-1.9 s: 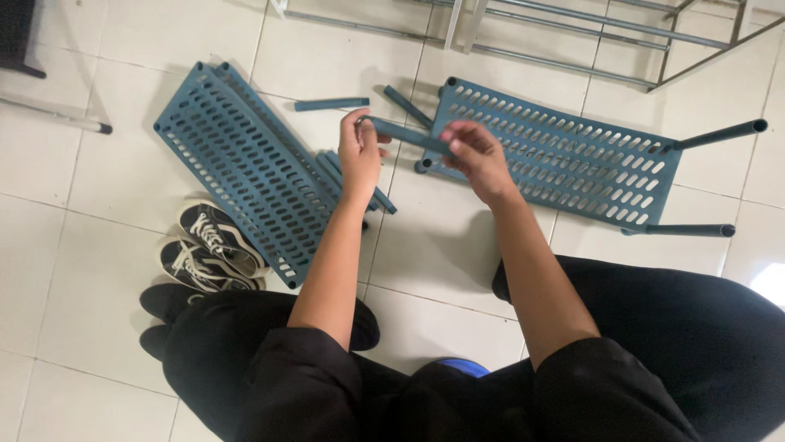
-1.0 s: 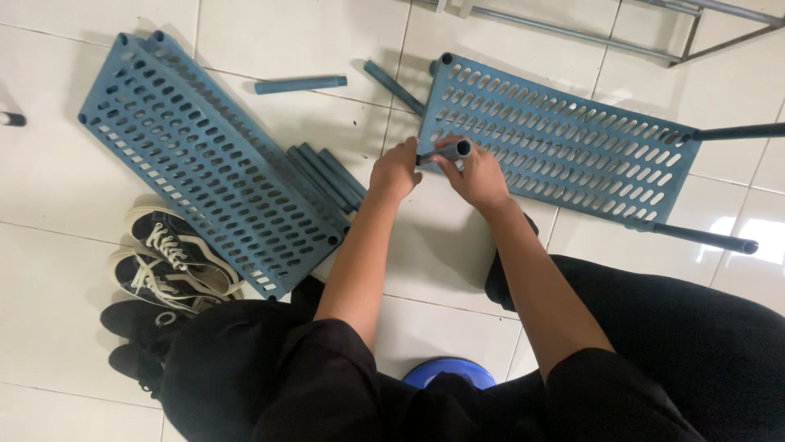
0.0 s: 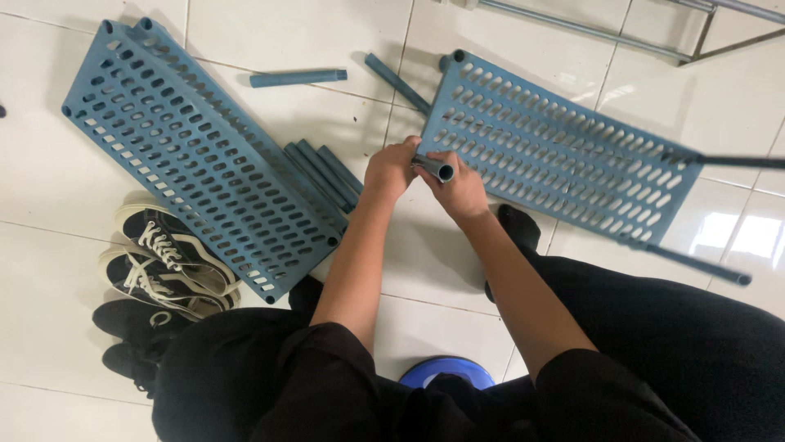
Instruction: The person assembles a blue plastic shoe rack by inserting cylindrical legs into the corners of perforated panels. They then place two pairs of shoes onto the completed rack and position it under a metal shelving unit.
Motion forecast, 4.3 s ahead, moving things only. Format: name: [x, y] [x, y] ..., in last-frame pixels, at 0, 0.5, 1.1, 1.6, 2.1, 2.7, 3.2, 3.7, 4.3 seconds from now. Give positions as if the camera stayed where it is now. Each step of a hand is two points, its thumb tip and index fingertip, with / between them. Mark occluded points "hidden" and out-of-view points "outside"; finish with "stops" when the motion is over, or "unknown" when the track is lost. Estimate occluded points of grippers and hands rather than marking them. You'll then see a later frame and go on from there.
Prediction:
blue plastic tube leg: [432, 167] [440, 164] [446, 160] [428, 174] [442, 169] [430, 171] [433, 169] [450, 159] [458, 180]
blue perforated rack base with legs: [561, 147] [562, 152] [572, 154] [549, 167] [566, 172] [549, 171] [554, 172] [572, 165] [562, 125]
left hand: [415, 165]/[417, 139] [423, 170]/[428, 123] [427, 162]/[437, 126] [418, 180]/[422, 139] [426, 177]/[431, 141] [417, 175]/[420, 159] [421, 176]/[416, 159] [393, 173]/[385, 147] [398, 171]/[393, 152]
right hand: [417, 171]/[437, 157] [427, 171]/[427, 155] [426, 165]/[438, 152] [414, 179]/[421, 161] [423, 167]/[436, 158] [426, 175]/[426, 158] [423, 175]/[430, 159] [441, 169]/[442, 153] [446, 186]/[460, 174]

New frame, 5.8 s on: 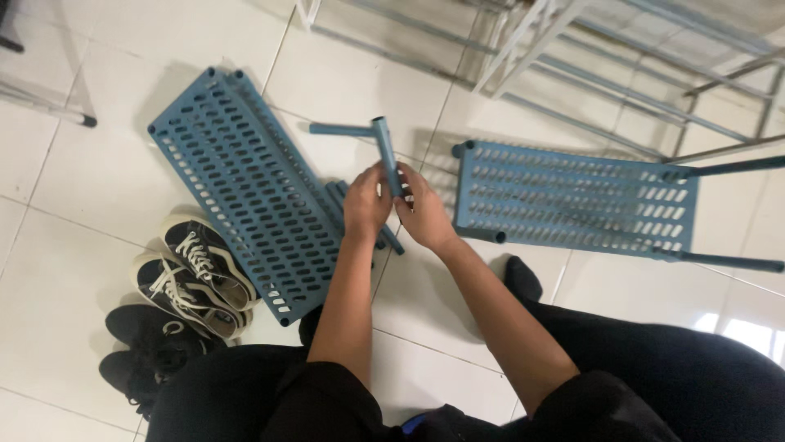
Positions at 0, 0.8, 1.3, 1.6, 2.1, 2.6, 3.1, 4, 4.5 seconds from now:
blue plastic tube leg: [388, 157] [494, 159] [504, 169] [489, 145] [484, 136] [482, 133] [484, 137] [491, 122] [479, 122]
left hand: [385, 177]/[388, 158] [462, 222]/[457, 201] [443, 202]/[441, 187] [444, 182]/[445, 167] [466, 160]/[448, 124] [470, 158]/[458, 136] [462, 145]/[460, 137] [470, 152]/[465, 127] [464, 153]/[457, 125]
right hand: [395, 196]/[401, 158] [483, 187]/[495, 165] [487, 181]/[493, 165] [473, 150]/[483, 136] [469, 142]/[479, 127] [468, 139]/[477, 127] [468, 143]/[475, 133] [473, 125]/[486, 115] [473, 131]/[476, 113]

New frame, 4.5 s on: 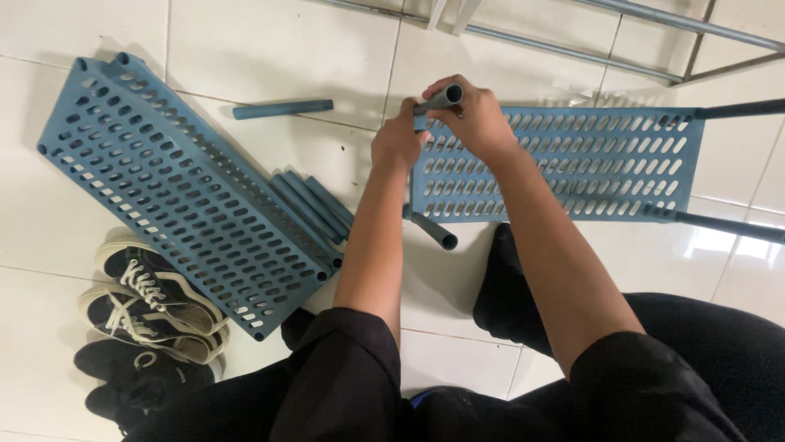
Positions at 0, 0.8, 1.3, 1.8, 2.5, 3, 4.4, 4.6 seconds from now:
blue plastic tube leg: [433, 230] [399, 243] [388, 245] [371, 237] [371, 237] [369, 222] [381, 158] [381, 158]
blue plastic tube leg: [438, 101] [413, 120] [408, 117] [383, 112] [378, 105] [370, 99] [390, 84] [390, 84]
blue perforated rack base with legs: [554, 163] [528, 196] [525, 201] [506, 182] [501, 178] [492, 174] [501, 178] [501, 178]
left hand: [428, 136]/[415, 103] [404, 154]/[384, 107] [400, 148]/[391, 113] [377, 142]/[368, 112] [374, 147]/[354, 114] [351, 195]/[350, 182] [282, 246]/[243, 241] [264, 246]/[228, 244]
right hand: [430, 116]/[431, 95] [412, 134]/[407, 108] [398, 121]/[409, 106] [378, 126]/[377, 102] [398, 153]/[408, 111] [438, 220]/[428, 192] [316, 257]/[325, 245] [302, 263]/[302, 250]

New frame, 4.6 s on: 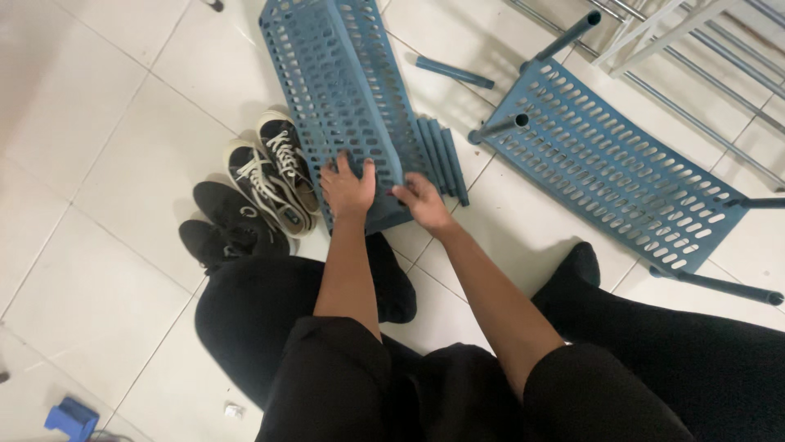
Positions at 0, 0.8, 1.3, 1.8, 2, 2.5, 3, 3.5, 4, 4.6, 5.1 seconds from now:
blue perforated shelf panel: [329, 98] [448, 71] [572, 98] [687, 107] [720, 176] [699, 187] [711, 191] [725, 204] [723, 206] [730, 186] [724, 182]
left hand: [371, 163]/[342, 151] [383, 113]/[335, 90] [486, 133]/[470, 111] [554, 114]/[523, 94] [470, 94]/[422, 93] [506, 129]/[493, 118] [531, 128]/[537, 123] [543, 139]/[545, 129] [543, 135]/[545, 118] [499, 131]/[502, 95] [510, 134]/[507, 117]
right hand: [397, 187]/[399, 180] [636, 152]/[622, 140] outside outside outside outside [629, 251]/[669, 214] [574, 201]/[602, 150] [568, 201]/[585, 158] [571, 169]/[577, 128] [560, 173]/[561, 136]

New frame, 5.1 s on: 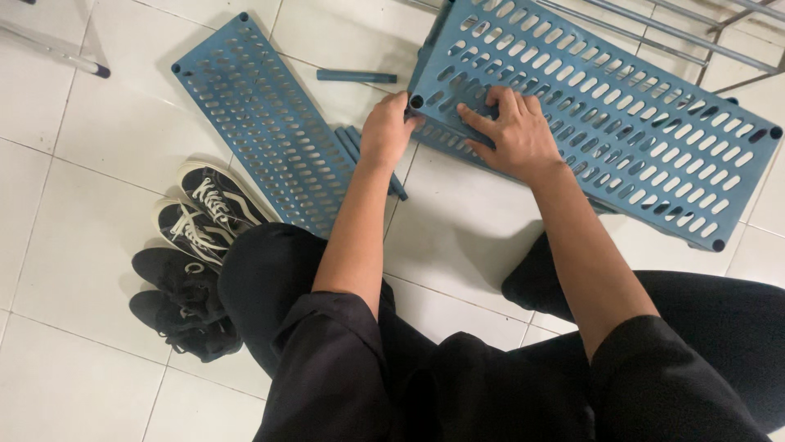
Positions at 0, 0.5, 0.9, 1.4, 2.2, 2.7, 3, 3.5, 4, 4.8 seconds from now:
blue perforated shelf panel: [595, 117] [587, 109] [596, 105] [586, 105] [550, 101] [575, 91] [579, 97] [564, 90] [575, 118] [606, 145]
left hand: [420, 120]/[413, 104] [425, 121]/[410, 101] [424, 99]/[409, 108] [422, 97]/[410, 103] [379, 83]/[378, 98] [373, 94]/[378, 92] [384, 93]/[383, 106] [399, 84]/[386, 90] [435, 117]/[418, 130] [433, 106]/[427, 76]
right hand: [471, 144]/[460, 110] [470, 144]/[459, 111] [470, 149]/[456, 117] [468, 150]/[455, 116] [684, 152]/[686, 177] [739, 132]/[731, 151] [736, 134]/[728, 155] [716, 145]/[714, 130] [711, 157]/[731, 159] [439, 102]/[459, 79]

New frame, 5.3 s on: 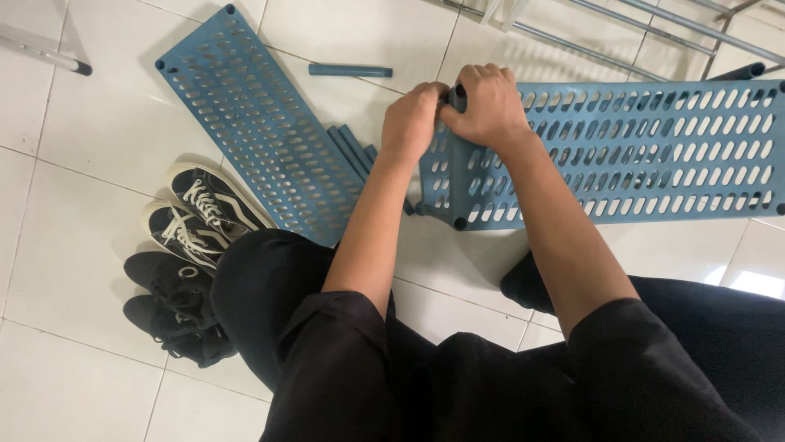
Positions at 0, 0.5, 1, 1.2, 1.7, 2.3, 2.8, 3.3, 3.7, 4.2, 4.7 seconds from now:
blue perforated shelf panel: [623, 153] [618, 154] [611, 158] [609, 156] [609, 155] [620, 156] [595, 131] [591, 136] [559, 131] [558, 105] [566, 99]
left hand: [436, 103]/[445, 91] [440, 108]/[447, 93] [436, 106]/[446, 92] [437, 106]/[447, 87] [434, 108]/[436, 79] [445, 120]/[445, 79] [480, 185]/[418, 151] [470, 174]/[433, 154] [420, 137]/[396, 122] [390, 108]/[377, 98] [391, 102]/[373, 95]
right hand: [448, 111]/[466, 92] [448, 112]/[463, 90] [446, 112]/[459, 86] [447, 111]/[459, 88] [443, 108]/[454, 89] [447, 106]/[466, 63] [685, 142]/[748, 131] [687, 157]/[751, 149] [714, 152]/[707, 176] [727, 126]/[701, 150] [732, 120]/[717, 126]

